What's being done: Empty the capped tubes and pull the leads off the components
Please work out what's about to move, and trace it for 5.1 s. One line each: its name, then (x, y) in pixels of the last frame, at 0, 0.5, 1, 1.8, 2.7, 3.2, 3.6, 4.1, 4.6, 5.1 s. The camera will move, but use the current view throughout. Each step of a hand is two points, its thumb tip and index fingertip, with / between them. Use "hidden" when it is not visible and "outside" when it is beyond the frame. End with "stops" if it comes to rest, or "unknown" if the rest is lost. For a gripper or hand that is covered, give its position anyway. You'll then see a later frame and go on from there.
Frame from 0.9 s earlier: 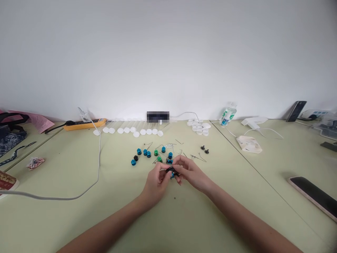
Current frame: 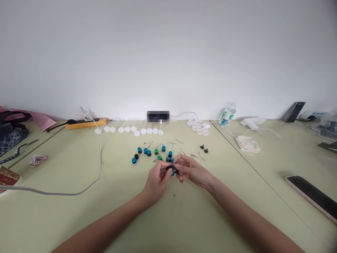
bunch of blue and black components: (172, 171) (172, 171) (171, 170) (172, 170) (166, 176) (168, 177) (168, 185) (170, 180) (167, 187) (168, 183)
left hand: (172, 170)/(170, 168) (171, 170)/(170, 168) (171, 170)/(170, 168) (171, 170)/(170, 168) (166, 168)/(158, 176) (172, 168)/(172, 176) (173, 169)/(172, 185) (173, 169)/(170, 178) (174, 170)/(172, 187) (172, 168)/(164, 183)
right hand: (178, 166)/(177, 166) (178, 164)/(176, 163) (178, 168)/(174, 163) (178, 165)/(175, 165) (177, 183)/(170, 188) (179, 170)/(176, 178) (176, 180)/(176, 191) (179, 173)/(179, 184) (176, 185)/(178, 194) (179, 176)/(180, 185)

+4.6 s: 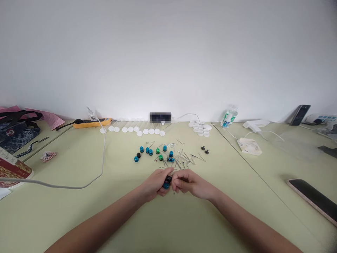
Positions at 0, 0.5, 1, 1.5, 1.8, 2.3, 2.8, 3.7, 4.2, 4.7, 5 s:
bunch of blue and black components: (167, 183) (168, 180) (171, 178) (150, 160) (148, 160) (147, 160) hidden hidden hidden (144, 160) (144, 160)
blue round components: (171, 160) (171, 160) (171, 160) (171, 160) (171, 160) (171, 160) (171, 160) (171, 160) (171, 157) (166, 163) (164, 162)
left hand: (174, 167)/(172, 184) (172, 166)/(164, 180) (174, 168)/(171, 177) (155, 157)/(149, 164) (152, 159)/(148, 163) (148, 160)/(146, 160) (154, 159)/(154, 154) (161, 163)/(160, 161) (162, 161)/(161, 162) (166, 164)/(170, 162) (166, 165)/(170, 165)
right hand: (175, 181)/(177, 190) (178, 173)/(180, 181) (181, 168)/(185, 174) (201, 149)/(201, 147) (204, 149)/(201, 149) (204, 151)/(199, 151) (204, 152)/(199, 151) (178, 160)/(175, 157) (172, 159)/(172, 159) (165, 167)/(168, 167) (168, 167)/(167, 166)

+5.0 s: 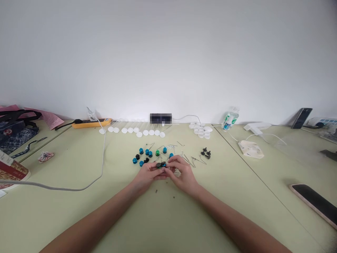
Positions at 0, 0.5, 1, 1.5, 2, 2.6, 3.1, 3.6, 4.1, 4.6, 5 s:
green round component: (159, 165) (164, 171) (163, 172) (165, 175) (167, 182) (169, 185) (168, 186) (169, 184) stops
blue round components: (164, 165) (168, 171) (168, 171) hidden hidden hidden (172, 196) (174, 188) stops
left hand: (166, 168)/(170, 168) (170, 177)/(171, 178) (170, 178)/(172, 179) (172, 184)/(173, 187) (172, 191)/(174, 195) (175, 194)/(176, 198) (173, 194)/(178, 198) (176, 192)/(182, 194) (177, 193)/(181, 194) (176, 191)/(177, 196) (176, 190)/(178, 196)
right hand: (167, 170)/(166, 169) (166, 173)/(164, 171) (166, 177)/(164, 171) (167, 179)/(167, 175) (171, 187)/(167, 179) (173, 187)/(169, 182) (174, 187)/(168, 185) (173, 181)/(169, 180) (173, 182)/(170, 181) (173, 185)/(172, 182) (173, 181)/(173, 182)

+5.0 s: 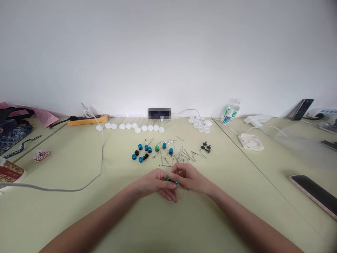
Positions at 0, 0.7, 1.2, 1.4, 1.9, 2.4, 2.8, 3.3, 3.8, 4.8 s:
left hand: (177, 186)/(178, 192) (176, 185)/(177, 192) (175, 183)/(176, 190) (174, 183)/(176, 191) (175, 183)/(177, 190) (175, 183)/(177, 190) (175, 183)/(177, 191) (174, 182)/(177, 190) (174, 183)/(177, 191) (174, 180)/(176, 191)
right hand: (173, 177)/(174, 178) (172, 180)/(170, 175) (172, 177)/(172, 177) (173, 173)/(173, 176) (173, 175)/(172, 174) (173, 178)/(172, 174) (174, 174)/(174, 176) (175, 173)/(173, 174) (174, 176)/(172, 171) (175, 167)/(174, 174)

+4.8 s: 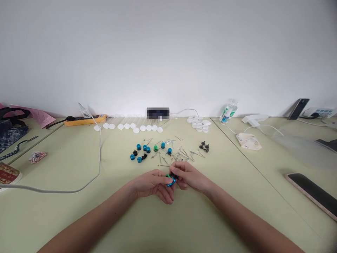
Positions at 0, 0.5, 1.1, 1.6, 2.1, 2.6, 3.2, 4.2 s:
green round component: (168, 176) (168, 173) (168, 174) (169, 179) (168, 164) (165, 162) hidden hidden
blue round components: (172, 183) (170, 179) (170, 182) (173, 186) (167, 171) (158, 173) hidden hidden
left hand: (172, 179)/(174, 191) (172, 176)/(173, 188) (172, 178)/(174, 190) (172, 184)/(176, 194) (170, 167)/(171, 171) (166, 164)/(167, 161) (165, 164)/(161, 174) (166, 165)/(161, 181)
right hand: (174, 167)/(173, 174) (173, 171)/(170, 170) (174, 175)/(172, 172) (173, 174)/(171, 177) (176, 167)/(176, 164) (171, 175)/(171, 174) (169, 173)/(167, 189) (167, 176)/(165, 192)

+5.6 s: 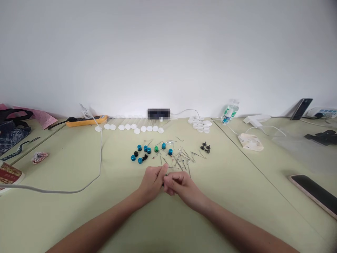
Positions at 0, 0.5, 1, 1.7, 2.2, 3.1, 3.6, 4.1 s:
green round component: hidden (165, 177) (144, 161) (126, 146) (129, 149) hidden hidden (131, 153)
blue round components: hidden (161, 186) hidden hidden hidden hidden hidden (127, 151)
blue round component: (164, 146) (164, 146) (164, 146) (164, 146) (164, 146) (163, 147) (166, 142) (156, 172)
left hand: (167, 166)/(162, 184) (168, 163)/(161, 178) (170, 166)/(166, 175) (130, 142)/(131, 147) (134, 147)/(133, 151) (133, 145)/(135, 149) (130, 145)/(134, 147) (158, 163)/(169, 164)
right hand: (167, 179)/(167, 193) (160, 198)/(162, 207) (169, 176)/(169, 190) (212, 141)/(210, 140) (207, 143)/(205, 148) (163, 149)/(162, 143) (165, 143)/(166, 144) (163, 172)/(156, 172)

